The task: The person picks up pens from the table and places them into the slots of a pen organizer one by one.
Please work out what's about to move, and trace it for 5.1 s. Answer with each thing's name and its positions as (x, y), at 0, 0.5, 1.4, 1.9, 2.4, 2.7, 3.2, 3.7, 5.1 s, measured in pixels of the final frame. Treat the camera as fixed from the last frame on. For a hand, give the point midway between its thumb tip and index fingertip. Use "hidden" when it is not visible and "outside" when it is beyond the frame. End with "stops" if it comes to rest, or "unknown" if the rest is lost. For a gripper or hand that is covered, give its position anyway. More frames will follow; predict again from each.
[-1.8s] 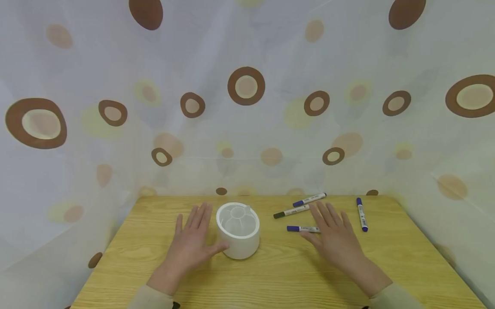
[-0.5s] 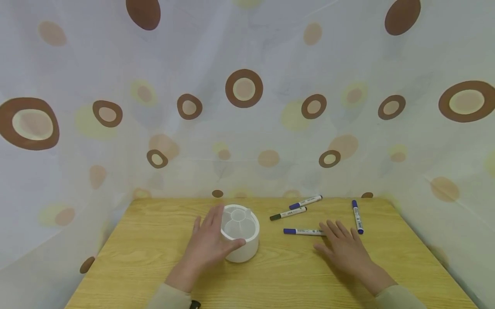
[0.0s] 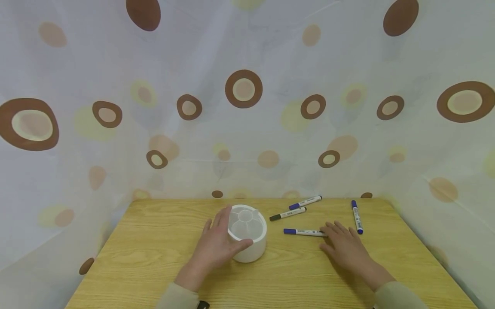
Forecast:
blue-capped white marker: (305, 233) (306, 234) (295, 203) (279, 195) (265, 198) (259, 203) (256, 206) stops
right hand: (322, 234) (324, 236) (311, 195) (295, 185) (276, 187) (270, 189) (266, 192) (282, 196) (304, 209)

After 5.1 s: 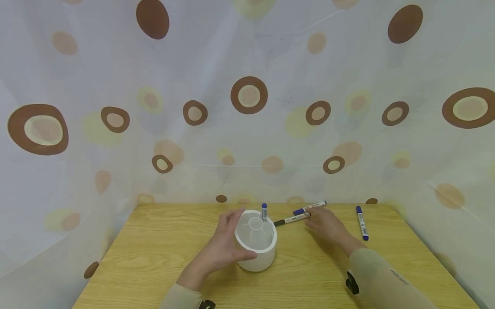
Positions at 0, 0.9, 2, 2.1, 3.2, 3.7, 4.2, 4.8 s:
black-capped white marker: (293, 219) (294, 224) (303, 218) (303, 218) (301, 216) (289, 222) (283, 225) (278, 231)
right hand: (308, 214) (309, 220) (317, 215) (318, 214) (315, 209) (300, 213) (293, 211) (294, 210)

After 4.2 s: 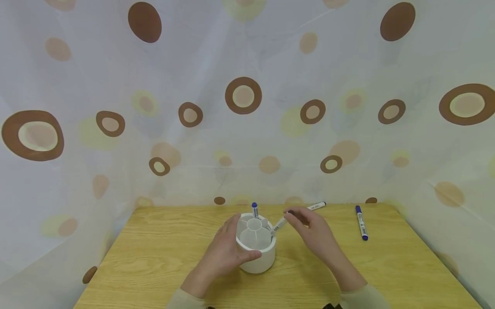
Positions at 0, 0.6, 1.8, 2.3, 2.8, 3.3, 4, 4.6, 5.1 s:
right hand: (289, 211) (290, 210) (304, 205) (308, 206) (311, 205) (316, 207) (320, 203) stops

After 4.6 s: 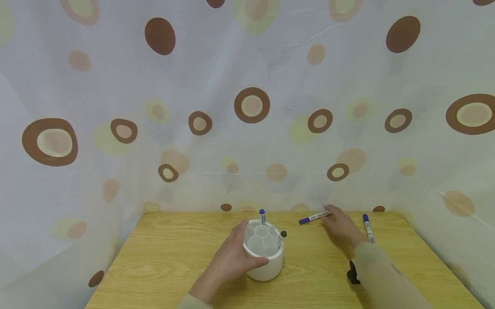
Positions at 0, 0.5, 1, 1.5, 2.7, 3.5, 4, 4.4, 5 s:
right hand: (325, 210) (327, 211) (326, 217) (330, 216) (329, 221) (329, 221) (328, 219) (327, 215) (332, 205)

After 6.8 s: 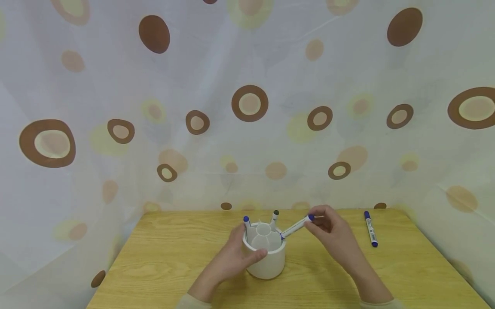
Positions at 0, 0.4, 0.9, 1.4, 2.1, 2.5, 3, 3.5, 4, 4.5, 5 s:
blue-capped white marker: (296, 227) (292, 227) (283, 235) stops
right hand: (309, 216) (305, 216) (301, 214) (313, 214) (340, 215) (352, 214) (364, 218) (371, 223) (373, 226) (374, 229) (375, 232)

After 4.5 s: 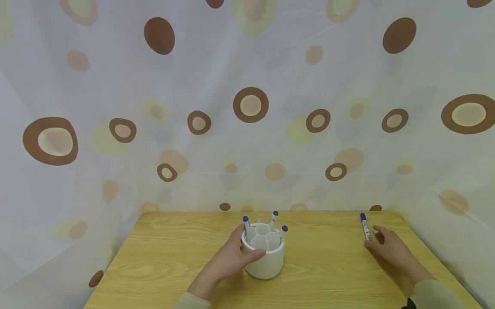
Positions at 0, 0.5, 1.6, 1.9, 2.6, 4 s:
blue-capped white marker: (367, 230) (366, 230) (358, 227) (352, 223) (335, 213) (302, 219)
right hand: (370, 229) (371, 232) (372, 226) (368, 219) (354, 210) (328, 214)

